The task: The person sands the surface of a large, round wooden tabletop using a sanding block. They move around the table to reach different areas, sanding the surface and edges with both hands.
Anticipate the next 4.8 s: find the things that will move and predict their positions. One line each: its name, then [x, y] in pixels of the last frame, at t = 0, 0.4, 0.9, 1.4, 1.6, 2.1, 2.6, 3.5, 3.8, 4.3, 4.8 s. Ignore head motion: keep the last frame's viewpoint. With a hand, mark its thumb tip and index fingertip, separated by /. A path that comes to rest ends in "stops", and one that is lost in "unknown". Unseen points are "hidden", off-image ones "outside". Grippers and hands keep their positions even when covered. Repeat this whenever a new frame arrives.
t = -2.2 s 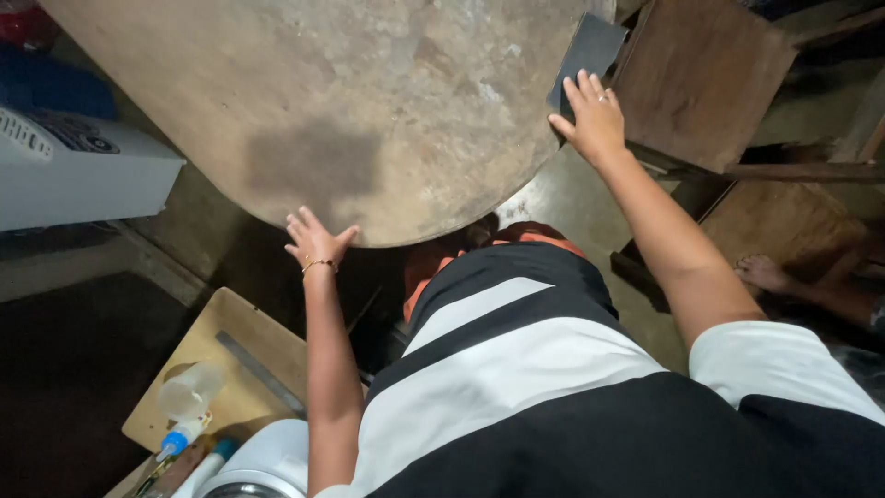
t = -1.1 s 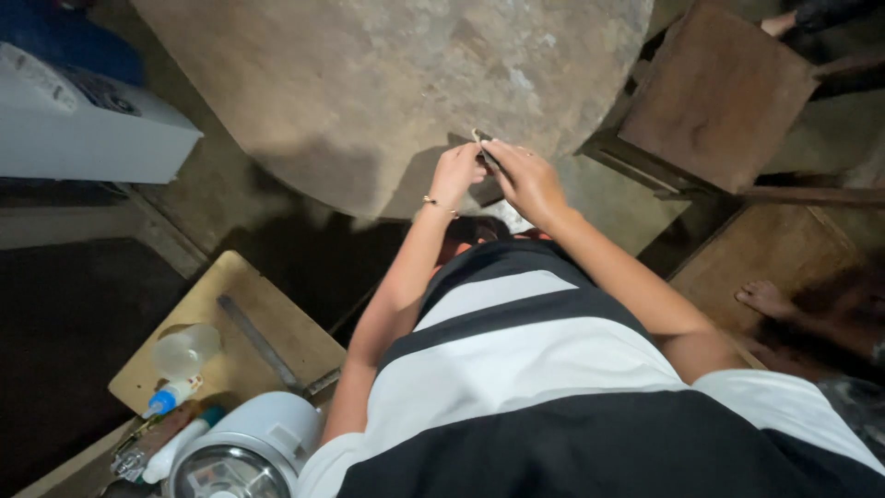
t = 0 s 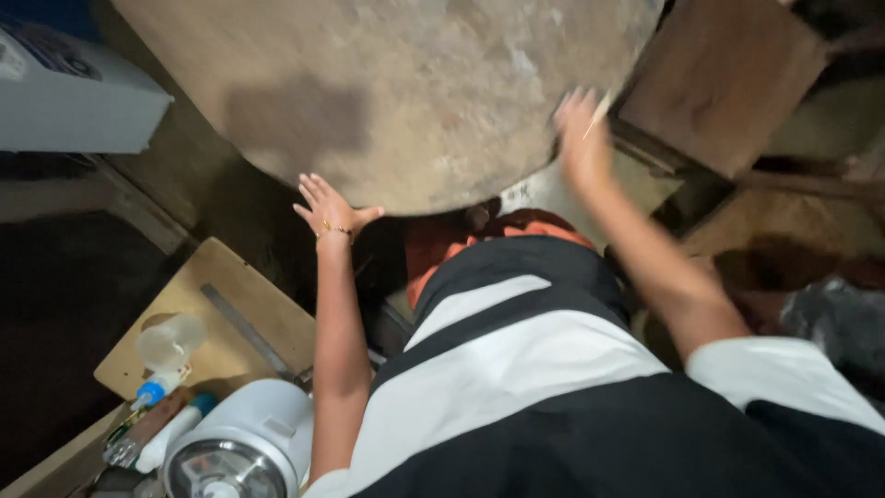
dark gray folded sandpaper: [578, 105] [587, 85] [560, 115] [528, 154] [582, 82] [580, 78] [572, 91] [584, 75] [498, 157] [453, 178] [432, 184]
left hand: [385, 213]/[309, 177] [383, 211]/[308, 176] [383, 213]/[314, 178] [335, 176]/[288, 196] [346, 172]/[291, 195] [333, 166]/[285, 195] [333, 167]/[285, 198] [343, 169]/[290, 195] stops
right hand: [579, 124]/[569, 100] [579, 114]/[576, 77] [553, 134]/[548, 109] [526, 178]/[511, 156] [569, 105]/[565, 76] [567, 105]/[563, 74] [570, 119]/[558, 92] [568, 99]/[570, 70] [490, 176]/[485, 154] [447, 205]/[438, 184] [445, 207]/[422, 200]

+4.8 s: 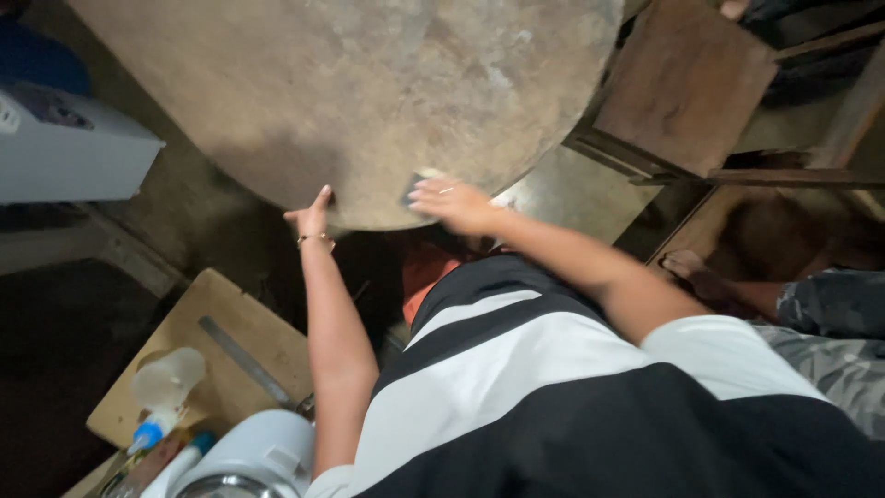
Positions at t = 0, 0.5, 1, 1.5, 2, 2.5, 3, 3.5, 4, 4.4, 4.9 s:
dark gray folded sandpaper: [422, 191] [493, 186] [488, 193] [375, 210] [335, 199] [419, 209] [267, 204] [375, 227] [275, 190] [318, 201] [321, 199]
left hand: [340, 185]/[290, 214] [343, 185]/[290, 217] [313, 227]/[326, 227] [362, 265]/[360, 267] [357, 276]/[356, 271] [378, 276]/[374, 273] [332, 292]/[335, 285] [418, 254]/[383, 231] [294, 220]/[276, 192] [335, 229]/[317, 209] [334, 226]/[321, 206]
right hand: [437, 212]/[414, 207] [508, 207]/[491, 205] [510, 212]/[487, 212] [398, 225]/[377, 231] [356, 221]/[337, 225] [443, 224]/[424, 229] [280, 224]/[269, 221] [403, 245]/[378, 244] [292, 216]/[270, 205] [339, 228]/[319, 221] [348, 222]/[323, 217]

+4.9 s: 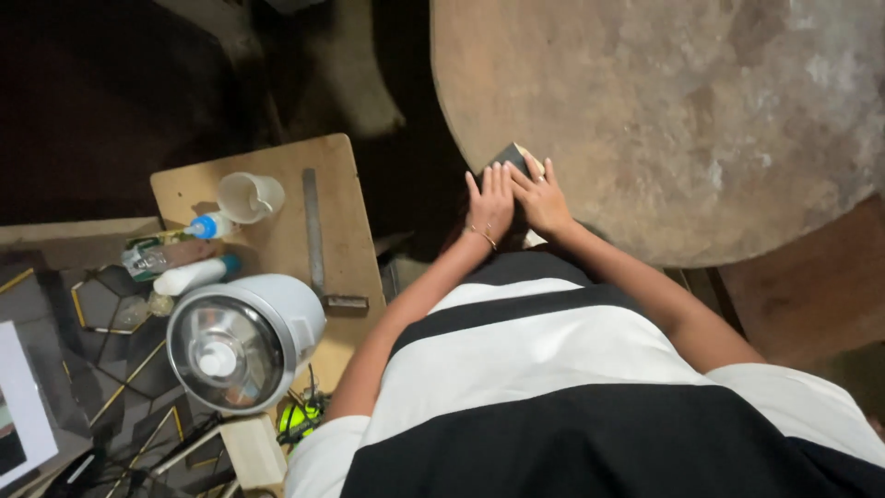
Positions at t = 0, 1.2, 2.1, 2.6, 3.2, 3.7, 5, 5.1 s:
dark gray folded sandpaper: [513, 162] [532, 208] [522, 182] [513, 168] [509, 166] [535, 198] [526, 195] [518, 181]
left hand: [503, 190]/[507, 167] [523, 228]/[528, 209] [516, 211]/[520, 188] [507, 201]/[510, 176] [502, 200]/[506, 173] [530, 229]/[533, 205] [517, 229]/[525, 204] [509, 213]/[516, 188]
right hand: [517, 197]/[501, 177] [543, 234]/[523, 222] [529, 215]/[514, 201] [518, 199]/[506, 187] [517, 199]/[504, 186] [543, 232]/[528, 215] [537, 226]/[522, 214] [527, 212]/[512, 199]

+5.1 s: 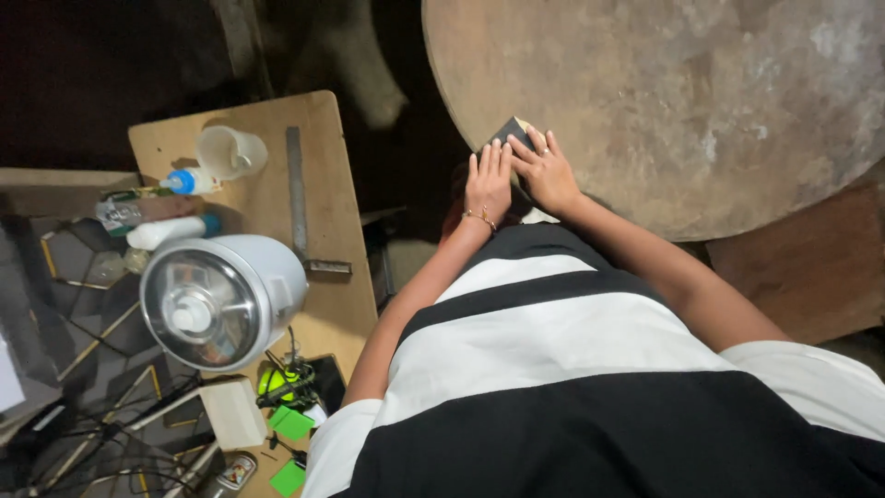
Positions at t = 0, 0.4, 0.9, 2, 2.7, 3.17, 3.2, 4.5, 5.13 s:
dark gray folded sandpaper: [512, 137] [493, 90] [526, 164] [498, 133] [528, 111] [550, 77] [553, 87] [519, 111] [540, 137]
left hand: [501, 172]/[509, 145] [484, 129]/[488, 98] [518, 201]/[525, 174] [509, 194]/[492, 143] [515, 173]/[506, 128] [471, 155]/[460, 124] [476, 158]/[467, 129] [510, 111]/[505, 103] [535, 126]/[534, 119]
right hand: [519, 171]/[505, 156] [499, 128]/[487, 110] [534, 197]/[518, 183] [504, 168]/[490, 155] [528, 143]/[513, 126] [553, 106]/[530, 86] [557, 114]/[533, 95] [536, 112]/[526, 96] [551, 131]/[547, 129]

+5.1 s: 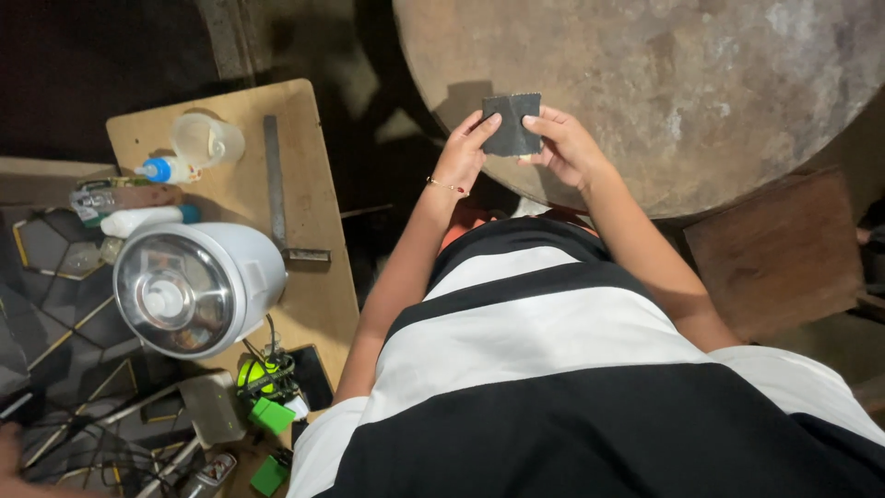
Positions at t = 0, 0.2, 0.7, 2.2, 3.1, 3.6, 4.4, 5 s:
dark gray folded sandpaper: [510, 125] [517, 128] [543, 156] [616, 105] [596, 150] [597, 54] [584, 80] [585, 48]
left hand: [505, 113]/[504, 107] [502, 114]/[501, 112] [536, 146]/[531, 138] [505, 191]/[513, 142] [456, 71]/[455, 49] [421, 83]/[395, 59] [477, 149]/[443, 73] [463, 136]/[446, 69]
right hand: [520, 117]/[517, 117] [524, 123]/[518, 120] [531, 161]/[547, 138] [616, 121]/[615, 112] [595, 168]/[595, 151] [598, 73]/[595, 63] [601, 98]/[588, 81] [593, 60]/[585, 55]

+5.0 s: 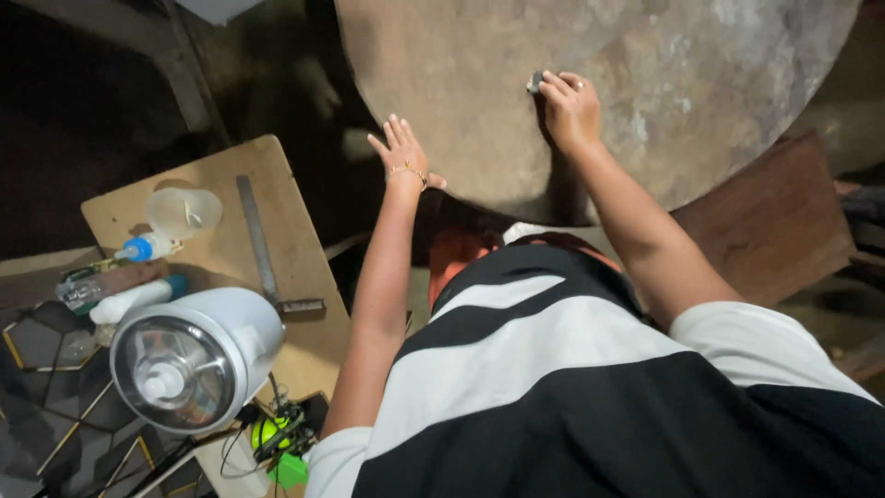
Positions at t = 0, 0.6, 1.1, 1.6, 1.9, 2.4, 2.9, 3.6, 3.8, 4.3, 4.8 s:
dark gray folded sandpaper: [536, 83] [571, 180] [542, 65] [559, 204] [535, 89] [533, 130] [527, 105] [568, 185] [544, 133] [521, 104] [545, 141]
left hand: [432, 183]/[405, 122] [416, 147]/[406, 122] [449, 190]/[405, 123] [449, 190]/[405, 122] [446, 191]/[403, 123] [414, 147]/[407, 121] [416, 151]/[407, 121] [419, 150]/[407, 127] [425, 151]/[405, 132] [435, 148]/[408, 132] [428, 153]/[405, 132]
right hand: [546, 93]/[538, 89] [580, 196]/[575, 190] [561, 77]/[551, 75] [565, 219]/[564, 210] [542, 97]/[538, 94] [538, 153]/[533, 133] [536, 125]/[528, 107] [579, 208]/[567, 196] [552, 156]/[543, 139] [528, 124]/[518, 108] [551, 162]/[539, 140]

